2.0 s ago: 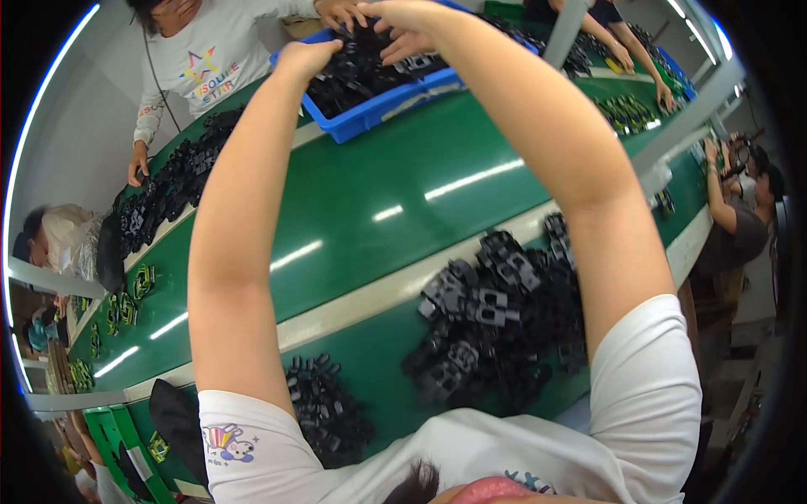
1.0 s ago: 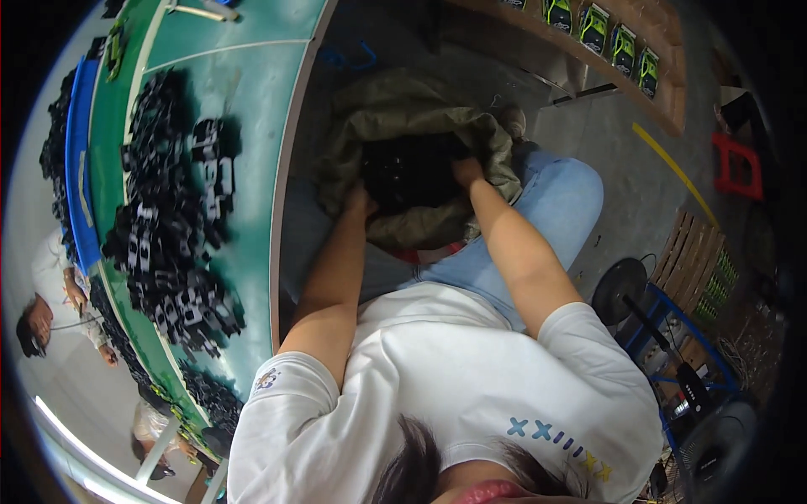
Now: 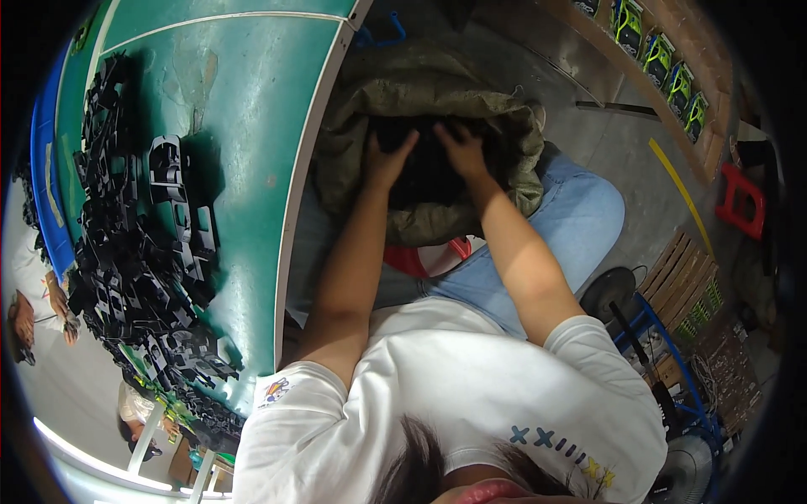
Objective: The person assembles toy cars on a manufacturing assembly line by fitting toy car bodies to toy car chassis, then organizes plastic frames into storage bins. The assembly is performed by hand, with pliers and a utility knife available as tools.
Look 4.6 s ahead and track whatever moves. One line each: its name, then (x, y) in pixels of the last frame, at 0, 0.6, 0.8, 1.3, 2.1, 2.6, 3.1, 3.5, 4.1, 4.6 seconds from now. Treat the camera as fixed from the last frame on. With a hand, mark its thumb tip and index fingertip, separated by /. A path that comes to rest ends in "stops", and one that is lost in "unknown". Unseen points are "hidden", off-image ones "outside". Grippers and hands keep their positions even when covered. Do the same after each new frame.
bunch of black plastic frames: (425, 154) (420, 151) (421, 150) (430, 157) (477, 167) (532, 196) hidden hidden hidden (23, 214)
left hand: (417, 137)/(372, 130) (429, 176)/(388, 128) (432, 177)/(393, 127) (429, 190)/(410, 135) (450, 225)/(457, 161) (486, 267)/(527, 197) unknown
right hand: (432, 131)/(456, 122) (427, 143)/(445, 134) (430, 137)/(445, 133) (439, 148)/(441, 142) (490, 182)/(490, 158) (566, 227)/(559, 176) unknown

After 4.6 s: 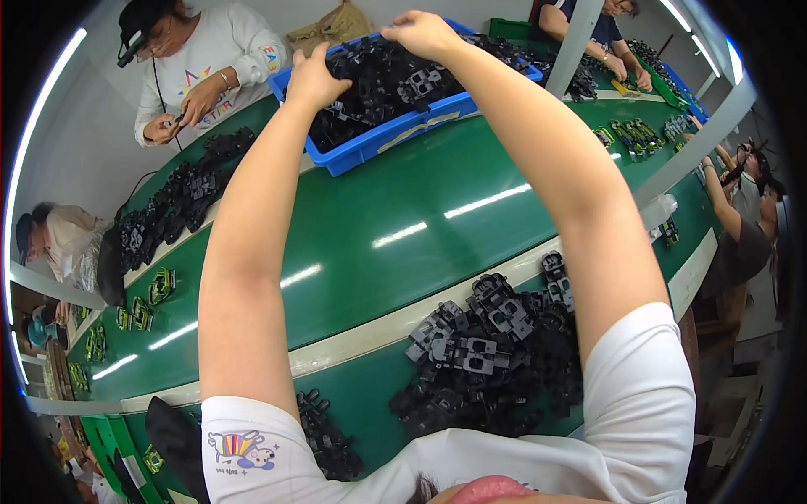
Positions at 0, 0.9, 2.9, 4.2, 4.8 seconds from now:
bunch of black plastic frames: hidden hidden (508, 406) (522, 409) (550, 421)
left hand: (346, 82)/(323, 42) (602, 434)/(601, 431) (523, 383)/(496, 379) (526, 394)/(513, 379) (550, 418)/(544, 397)
right hand: (381, 35)/(398, 20) (534, 410)/(533, 407) (528, 404)/(508, 401) (542, 402)/(526, 399) (565, 423)/(554, 419)

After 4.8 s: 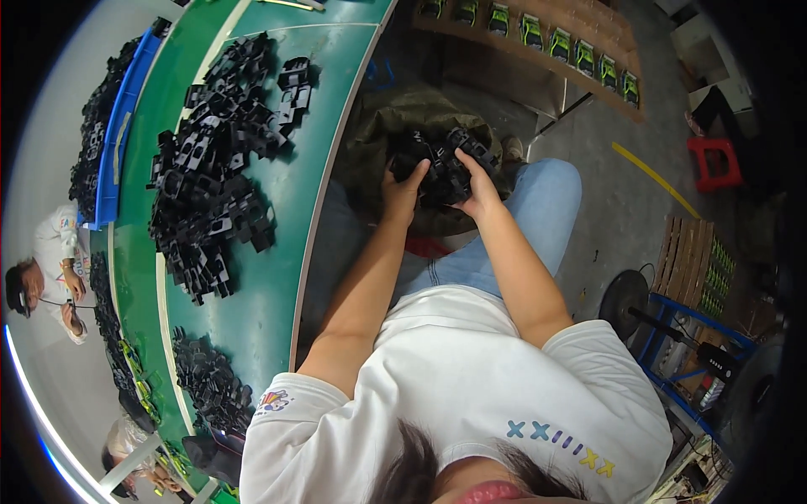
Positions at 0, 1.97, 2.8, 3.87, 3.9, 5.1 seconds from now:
bunch of black plastic frames: (439, 164) (72, 165) (83, 150) hidden hidden hidden
left hand: (425, 162)/(407, 151) (56, 175)/(62, 195) (78, 150)/(70, 134) (126, 227)/(121, 211) (131, 225)/(125, 205) (89, 193)/(83, 187)
right hand: (457, 151)/(445, 159) (58, 152)/(81, 139) (87, 134)/(90, 131) outside outside (534, 193)/(531, 196)

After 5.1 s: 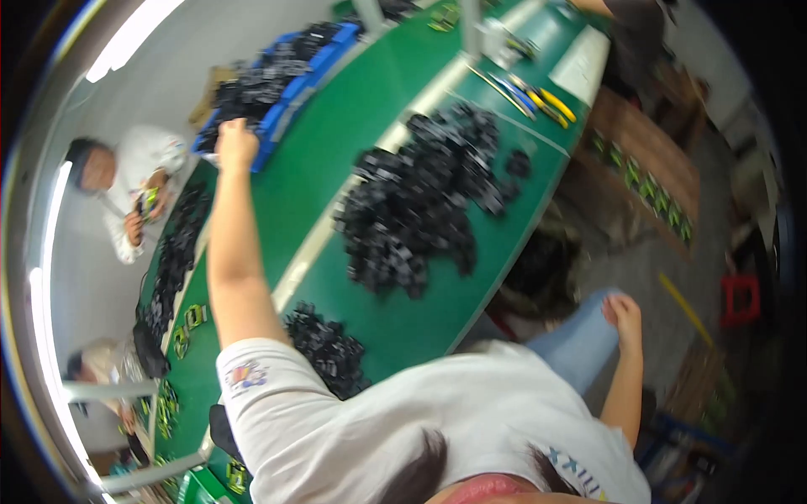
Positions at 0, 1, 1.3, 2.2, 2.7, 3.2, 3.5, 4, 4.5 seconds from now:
olive green woven sack: (536, 265) (518, 255) (520, 257) (540, 243) (552, 246) (541, 241) (535, 239) (527, 252) (529, 246)
left hand: (243, 130)/(238, 120) (493, 282)/(470, 263) (483, 275)/(460, 261) (459, 239)/(454, 231) (514, 250)/(511, 233) (488, 241)/(484, 213) (463, 235)/(457, 213) (448, 217)/(449, 227) (515, 265)/(517, 245)
right hand: (609, 297)/(605, 298) (546, 272)/(564, 275) (558, 280)/(563, 278) (602, 251)/(596, 246) (575, 231)/(574, 229) (571, 235)/(571, 213) (582, 215)/(581, 211) (585, 223)/(577, 226) (548, 251)/(546, 238)

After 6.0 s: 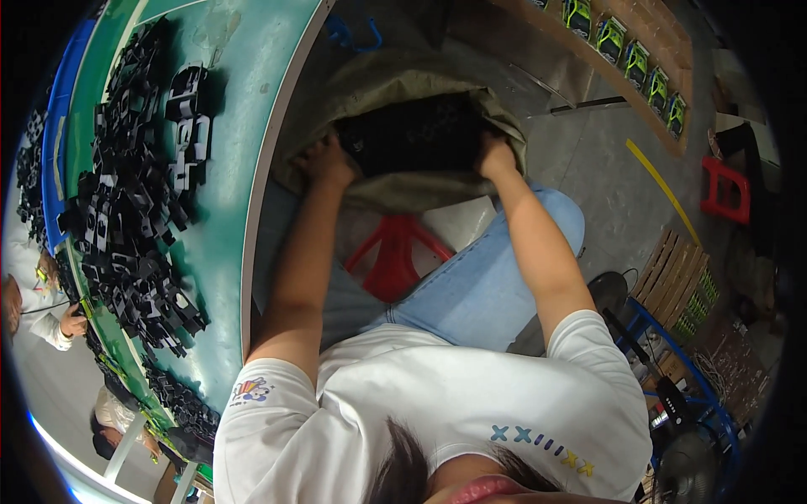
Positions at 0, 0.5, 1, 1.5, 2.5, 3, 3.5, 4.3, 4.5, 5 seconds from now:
bunch of black plastic frames: hidden hidden hidden hidden hidden hidden (400, 155) (418, 161) (414, 159) (422, 165)
left hand: (347, 169)/(325, 132) (373, 207)/(370, 199) (381, 152)/(352, 132) (417, 171)/(376, 143) (368, 151)/(351, 128) (395, 161)/(372, 136) (414, 169)/(361, 139) (436, 184)/(389, 147) (436, 180)/(387, 143) (433, 181)/(397, 137)
right hand: (476, 151)/(481, 132) (445, 199)/(442, 197) (455, 133)/(469, 135) (448, 135)/(470, 133) (433, 126)/(448, 109) (413, 138)/(426, 129) (415, 134)/(443, 122) (420, 146)/(438, 132) (422, 137)/(435, 134) (424, 139)/(432, 141)

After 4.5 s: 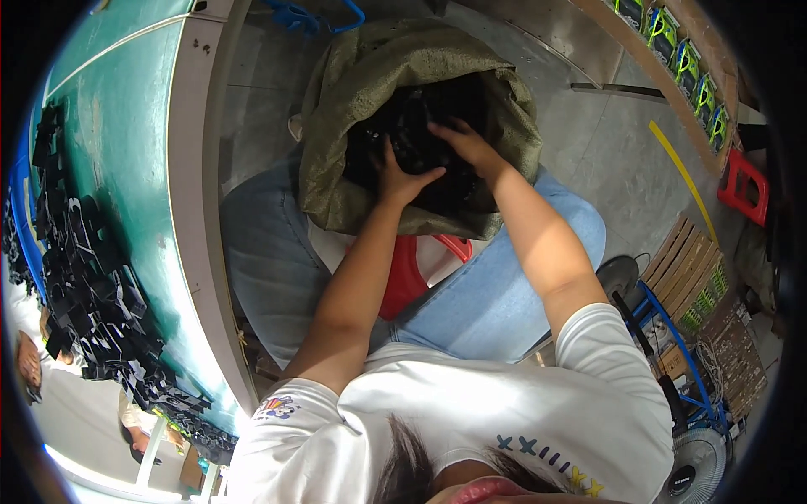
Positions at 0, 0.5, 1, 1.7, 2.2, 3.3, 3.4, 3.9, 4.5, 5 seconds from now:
bunch of black plastic frames: (419, 145) (428, 153) (451, 126) (506, 95) hidden (93, 63) (91, 61) (120, 73) stops
left hand: (444, 175)/(388, 132) (441, 178)/(398, 127) (455, 170)/(436, 102) (495, 182)/(493, 71) unknown
right hand: (427, 128)/(443, 118) (430, 130)/(440, 127) (459, 120)/(464, 100) (539, 102)/(518, 81) unknown

